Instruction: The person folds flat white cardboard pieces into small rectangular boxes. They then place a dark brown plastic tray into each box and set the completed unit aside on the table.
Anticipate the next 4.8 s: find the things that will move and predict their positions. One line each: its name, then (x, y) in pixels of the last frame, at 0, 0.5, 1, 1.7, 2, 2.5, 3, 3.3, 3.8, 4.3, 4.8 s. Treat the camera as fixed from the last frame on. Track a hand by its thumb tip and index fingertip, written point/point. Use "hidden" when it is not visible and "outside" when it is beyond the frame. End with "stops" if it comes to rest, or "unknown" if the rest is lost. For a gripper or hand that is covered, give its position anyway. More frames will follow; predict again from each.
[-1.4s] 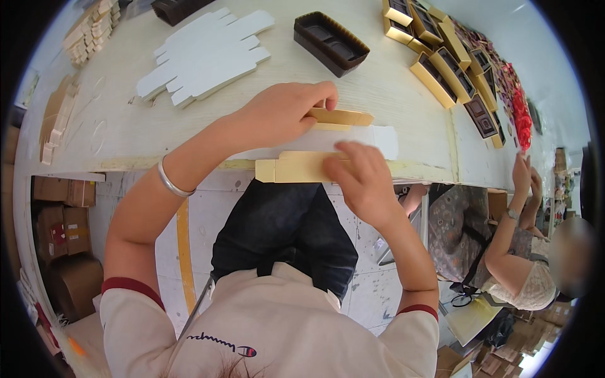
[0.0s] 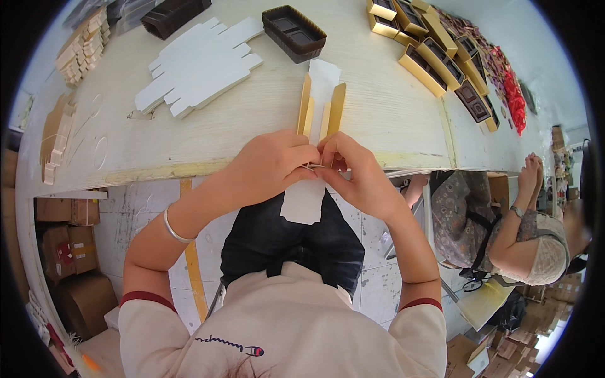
white and gold cardboard box: (317, 137) (313, 137) (314, 119) (310, 118) (308, 117) (321, 127) (305, 141) (303, 138) (306, 129) stops
left hand: (311, 175)/(310, 163) (311, 170)/(306, 166) (302, 157)/(310, 136) (309, 155)/(306, 144) (310, 165)/(298, 160) (278, 156)/(284, 144) (284, 181)/(286, 156) (287, 184)/(285, 165) (304, 171)/(306, 166) (301, 147)/(312, 133) (307, 171)/(299, 163)
right hand: (319, 177)/(330, 166) (332, 203)/(319, 162) (322, 161)/(330, 140) (320, 164)/(319, 149) (319, 166)/(321, 162) (352, 148)/(355, 138) (350, 173)/(333, 154) (327, 177)/(329, 165) (321, 186)/(320, 162) (317, 171)/(319, 160) (316, 171)/(315, 165)

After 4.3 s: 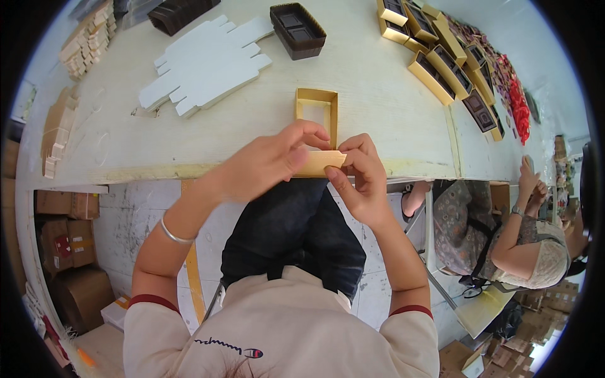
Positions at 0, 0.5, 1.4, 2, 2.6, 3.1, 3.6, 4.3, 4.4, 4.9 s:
white and gold cardboard box: (317, 128) (314, 128) (312, 128) (309, 125) (317, 141) (315, 122) (317, 121) (309, 137) (349, 106) (451, 18)
dark brown plastic tray: (298, 28) (298, 28) (284, 18) (329, 12) (303, 126) (308, 115) (319, 112) (314, 125) (355, 93) hidden
left hand: (310, 151)/(321, 136) (314, 175)/(307, 166) (299, 155)/(301, 94) (303, 154)/(299, 90) (300, 157)/(309, 99) (323, 168)/(328, 105) (307, 145)/(325, 108) (276, 149)/(281, 99) (239, 128)/(236, 83) (198, 100)/(197, 87)
right hand: (324, 175)/(327, 164) (323, 174)/(323, 169) (309, 50)/(305, 45) (448, 39)/(414, 37) (370, 121)/(368, 144) (346, 157)/(333, 130) (330, 162)/(337, 126) (329, 172)/(328, 134) (373, 147)/(367, 112) (412, 91)/(422, 62)

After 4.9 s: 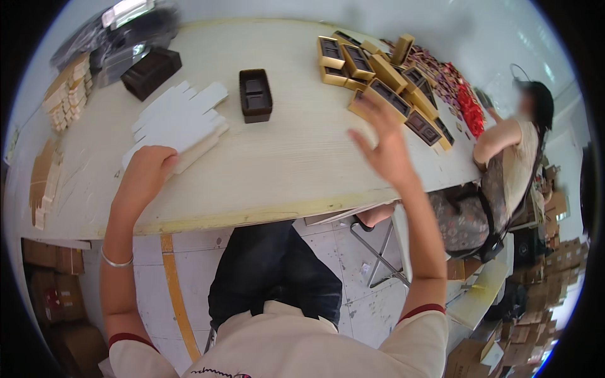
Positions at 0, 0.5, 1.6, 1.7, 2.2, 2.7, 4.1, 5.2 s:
white and gold cardboard box: (178, 123) (277, 188) (274, 181) (275, 180) (285, 220) (280, 191) (277, 189) (272, 183)
left hand: (172, 164)/(170, 153) (246, 223)/(253, 215) (262, 218)/(258, 206) (264, 207)/(259, 191) (257, 191)/(251, 187) (256, 173)/(250, 171) (264, 224)/(271, 204) (277, 222)/(277, 214)
right hand: (350, 133)/(355, 105) (301, 233)/(301, 216) (289, 210)/(289, 205) (288, 207)/(289, 205) (326, 228)/(316, 200) (303, 197)/(303, 184) (287, 222)/(295, 215) (303, 242)/(282, 210)

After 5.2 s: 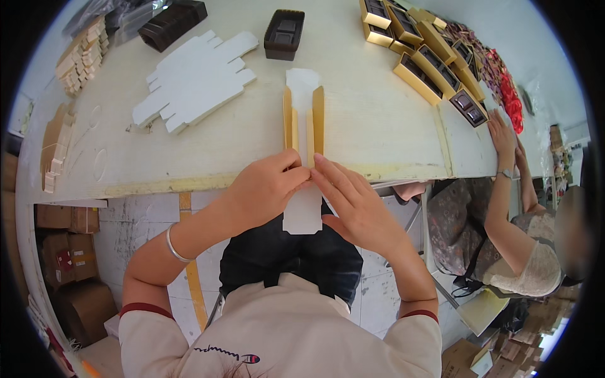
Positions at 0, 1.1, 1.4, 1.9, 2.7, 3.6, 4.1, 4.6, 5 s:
white and gold cardboard box: (303, 140) (300, 124) (306, 134) (296, 142) (291, 130) (298, 129) (305, 150) (308, 152) (309, 131)
left hand: (305, 185)/(305, 177) (289, 171)/(288, 166) (274, 184)/(268, 166) (275, 191)/(283, 170) (295, 173)/(294, 170) (298, 179)/(291, 171) (272, 159)/(294, 110) (294, 164)/(288, 115) (296, 157)/(285, 108)
right hand: (331, 211)/(312, 173) (307, 176)/(303, 166) (337, 147)/(338, 136) (331, 185)/(320, 159) (326, 190)/(309, 162) (311, 176)/(308, 171) (324, 130)/(320, 106) (288, 126)/(285, 111) (295, 52)/(302, 48)

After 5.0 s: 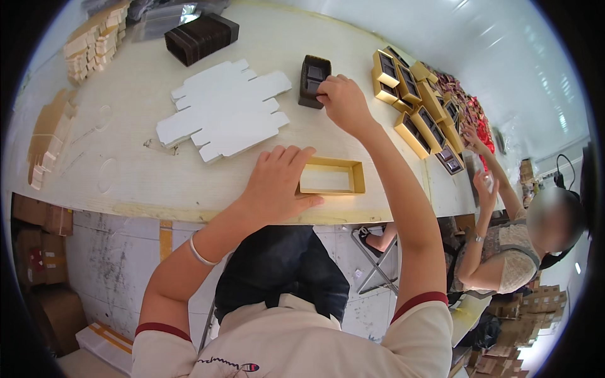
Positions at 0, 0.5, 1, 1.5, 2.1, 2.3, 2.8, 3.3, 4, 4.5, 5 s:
white and gold cardboard box: (329, 178) (331, 177) (329, 189) (322, 187) (347, 178) hidden hidden hidden hidden hidden hidden
white and gold cardboard box: (224, 109) (224, 109) (224, 109) (224, 109) (224, 109) (229, 106) (227, 104) (284, 166) (324, 190) (329, 187) (319, 215)
dark brown plastic tray: (315, 78) (383, 142) (335, 179) (329, 185) (352, 174) hidden hidden hidden hidden hidden hidden
left hand: (313, 199)/(311, 156) (313, 198)/(309, 156) (310, 200)/(318, 152) (324, 213)/(332, 157) (279, 189)/(278, 141) (231, 154)/(226, 124) (206, 141)/(201, 140) (279, 209)/(278, 201) (310, 231)/(307, 224) (329, 216)/(314, 193) (302, 185)/(311, 181)
right hand: (316, 99)/(324, 98) (419, 149)/(408, 140) (365, 191)/(365, 168) (345, 213)/(340, 181) (366, 209)/(373, 177) (447, 123)/(460, 105) (383, 181)/(390, 158) (364, 226)/(378, 206) (333, 234)/(335, 222) (341, 210)/(333, 191) (353, 240)/(349, 224)

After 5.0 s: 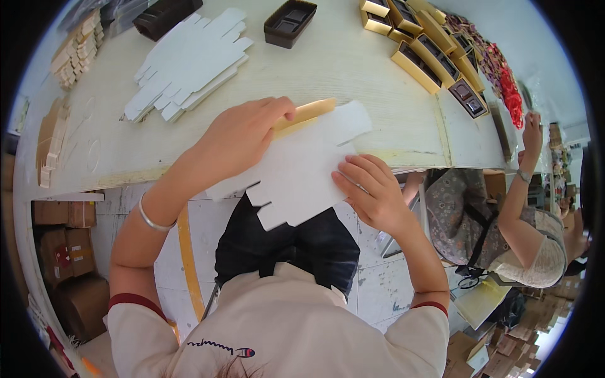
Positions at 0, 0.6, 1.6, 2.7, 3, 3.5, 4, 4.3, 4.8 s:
white and gold cardboard box: (298, 163) (295, 139) (291, 136) (287, 118) (286, 118) (296, 104) (277, 116) (273, 106) (275, 110)
left hand: (271, 128)/(280, 121) (278, 132)/(276, 128) (254, 191)/(273, 157) (285, 155)/(284, 140) (286, 169)/(279, 160) (273, 156)/(267, 130) (270, 167)/(263, 151) (277, 149)/(276, 140) (274, 145)/(278, 137)
right hand: (346, 193)/(334, 171) (318, 175)/(313, 162) (303, 187)/(304, 170) (295, 163)/(299, 139) (294, 173)/(294, 161) (325, 142)/(324, 132) (309, 158)/(304, 139) (291, 149)/(291, 137) (296, 158)/(298, 140)

